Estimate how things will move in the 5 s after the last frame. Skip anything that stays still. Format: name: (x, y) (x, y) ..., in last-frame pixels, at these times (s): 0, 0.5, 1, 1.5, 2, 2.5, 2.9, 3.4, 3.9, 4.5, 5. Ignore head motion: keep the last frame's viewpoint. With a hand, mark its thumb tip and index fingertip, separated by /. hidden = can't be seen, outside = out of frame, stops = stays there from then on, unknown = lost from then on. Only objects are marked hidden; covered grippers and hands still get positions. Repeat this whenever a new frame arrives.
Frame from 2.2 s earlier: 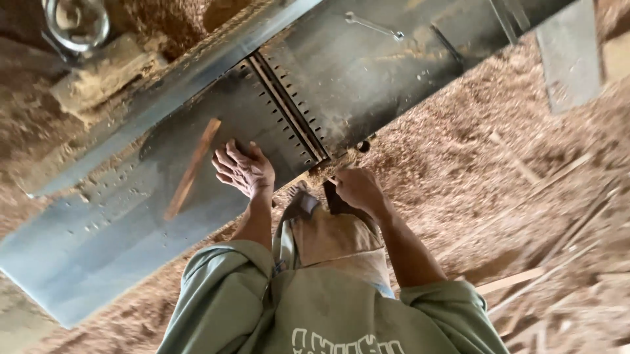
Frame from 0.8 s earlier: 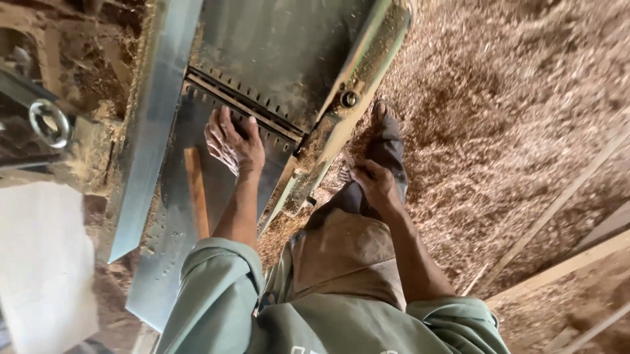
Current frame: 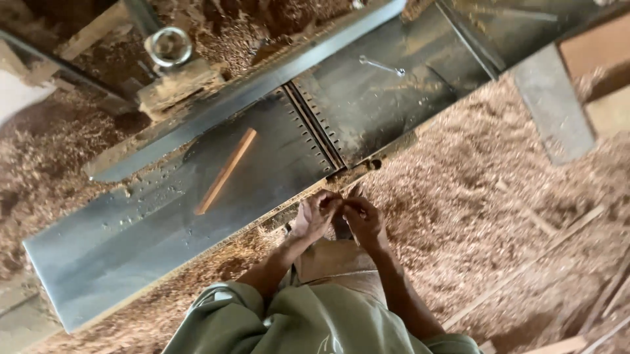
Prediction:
thin wood splinter: (344, 200) (332, 201) (327, 194) (337, 203) (317, 207) hidden hidden hidden hidden (348, 179) (332, 167)
left hand: (341, 201)/(331, 195) (328, 201)/(328, 202) (310, 183)/(314, 184) (323, 193)/(321, 190) (304, 201)/(304, 202) (315, 192)/(318, 187) (321, 179)/(320, 177) (324, 170)/(316, 168) (351, 195)/(330, 159) (353, 190)/(337, 171) (329, 178)/(327, 158)
right hand: (347, 209)/(345, 202) (341, 203)/(340, 200) (402, 190)/(407, 187) (353, 208)/(351, 202) (331, 222)/(328, 219) (318, 212)/(311, 204) (330, 173)/(331, 181) (340, 167)/(332, 166) (356, 178)/(350, 172) (351, 181)/(348, 181) (331, 167)/(332, 170)

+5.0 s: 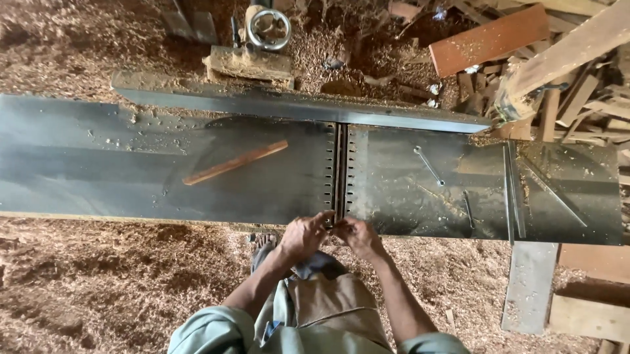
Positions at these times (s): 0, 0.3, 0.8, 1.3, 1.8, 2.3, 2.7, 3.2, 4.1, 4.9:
thin wood splinter: (333, 227) (343, 177) (345, 125) (343, 126) (340, 125) (339, 124) (338, 123) (340, 130) stops
left hand: (322, 233)/(333, 215) (301, 189)/(299, 175) (300, 175)/(294, 162) stops
right hand: (333, 230)/(331, 232) (346, 179)/(347, 178) (347, 127)/(347, 126) (345, 128)/(344, 126) stops

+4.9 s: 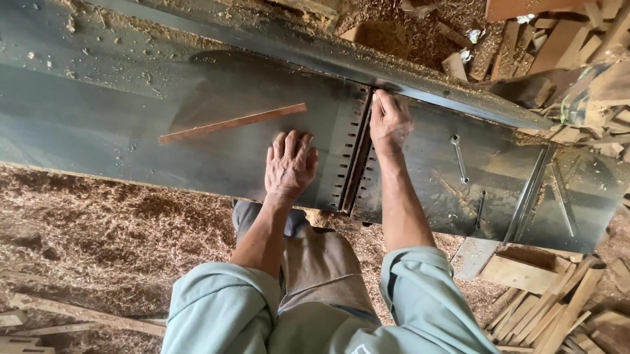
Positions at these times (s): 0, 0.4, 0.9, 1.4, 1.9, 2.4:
thin wood splinter: (374, 92) (374, 94) (375, 94) (373, 101) (369, 115) (362, 137)
right hand: (376, 97)/(375, 95) (375, 96)/(374, 94) (375, 96)/(372, 97) (377, 101)/(371, 105) (375, 119)/(368, 120) (367, 142)/(362, 142)

